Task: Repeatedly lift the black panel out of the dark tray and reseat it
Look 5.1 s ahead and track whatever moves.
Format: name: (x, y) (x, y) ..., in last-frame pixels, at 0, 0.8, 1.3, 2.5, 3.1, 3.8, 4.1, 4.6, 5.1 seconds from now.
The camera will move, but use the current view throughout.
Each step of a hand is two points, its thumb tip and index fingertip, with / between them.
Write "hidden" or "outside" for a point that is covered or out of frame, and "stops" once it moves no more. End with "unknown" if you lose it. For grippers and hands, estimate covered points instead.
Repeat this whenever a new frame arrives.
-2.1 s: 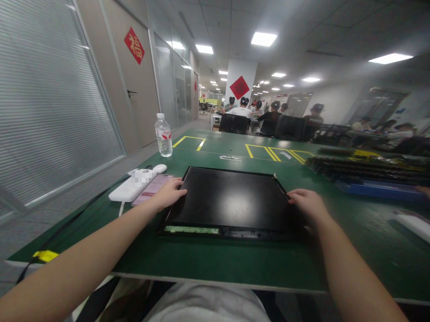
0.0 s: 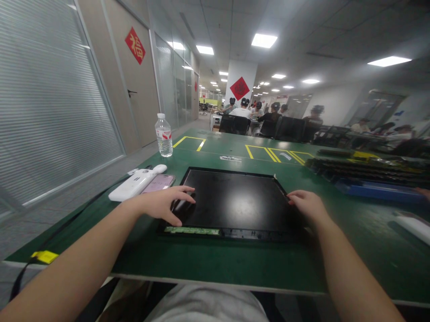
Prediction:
left hand: (179, 225)/(195, 204) (181, 221)/(201, 202) (185, 220)/(201, 202) (178, 194)/(194, 191) (177, 194)/(190, 185) (185, 191)/(192, 178) (186, 189)/(188, 177) (185, 183)/(183, 174) (189, 182)/(191, 178)
right hand: (292, 198)/(287, 198) (284, 200)/(277, 197) (283, 200)/(277, 198) (291, 208)/(284, 199) stops

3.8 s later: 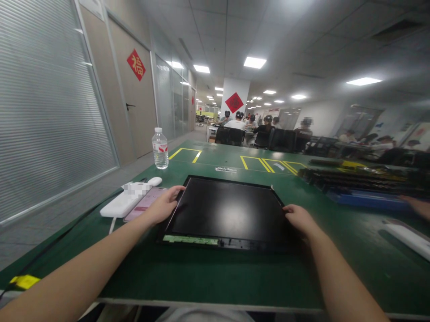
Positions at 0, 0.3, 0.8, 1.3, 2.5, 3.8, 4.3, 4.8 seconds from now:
black flat panel: (228, 207) (229, 207) (228, 204) (229, 203) (229, 200) (269, 191) (304, 195) (298, 194)
left hand: (180, 204)/(187, 190) (181, 202)/(183, 189) (180, 195)/(178, 187) (185, 195)/(186, 191) (190, 198)/(191, 184) (190, 205)/(191, 195) (189, 215)/(191, 204) (189, 215)/(192, 206)
right hand: (289, 216)/(281, 211) (288, 215)/(282, 211) (288, 215)/(280, 211) (290, 217)/(280, 211) (284, 211)/(281, 208) (310, 198)/(314, 197) (330, 202)/(337, 204) unknown

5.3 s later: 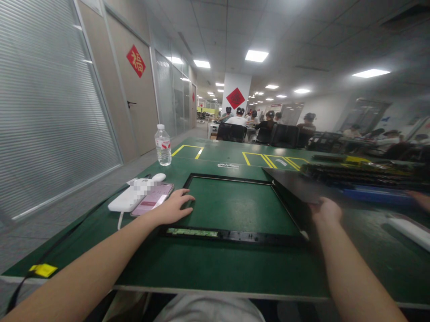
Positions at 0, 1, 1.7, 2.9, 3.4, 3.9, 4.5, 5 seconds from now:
black flat panel: (296, 188) (297, 190) (296, 190) (271, 175) (247, 178) (240, 177) (236, 187) (238, 192)
left hand: (194, 210)/(195, 202) (193, 209)/(195, 202) (180, 208)/(197, 204) (189, 187)/(187, 176) (185, 183)/(183, 176) (187, 185)/(184, 180) (191, 193)/(187, 186) (192, 199)/(188, 185)
right hand: (317, 198)/(324, 196) (310, 202)/(314, 198) (309, 204)/(313, 199) (310, 190)/(312, 187) (301, 194)/(300, 183) (289, 195)/(289, 186) (284, 198)/(283, 194) (286, 201)/(284, 201)

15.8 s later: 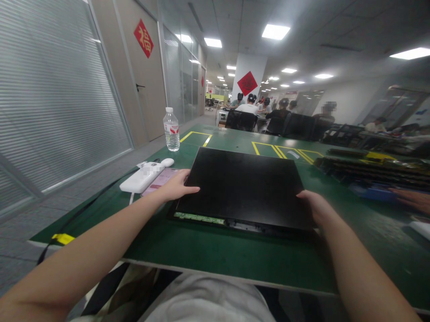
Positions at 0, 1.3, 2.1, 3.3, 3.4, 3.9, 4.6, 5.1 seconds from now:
black flat panel: (245, 185) (243, 191) (243, 190) (237, 190) stops
right hand: (295, 197)/(295, 195) (293, 198)/(294, 197) (296, 197)/(286, 190) (297, 194)/(299, 184) (297, 194)/(298, 184) (301, 193)/(298, 189) (298, 194)/(297, 192) (296, 194)/(294, 192)

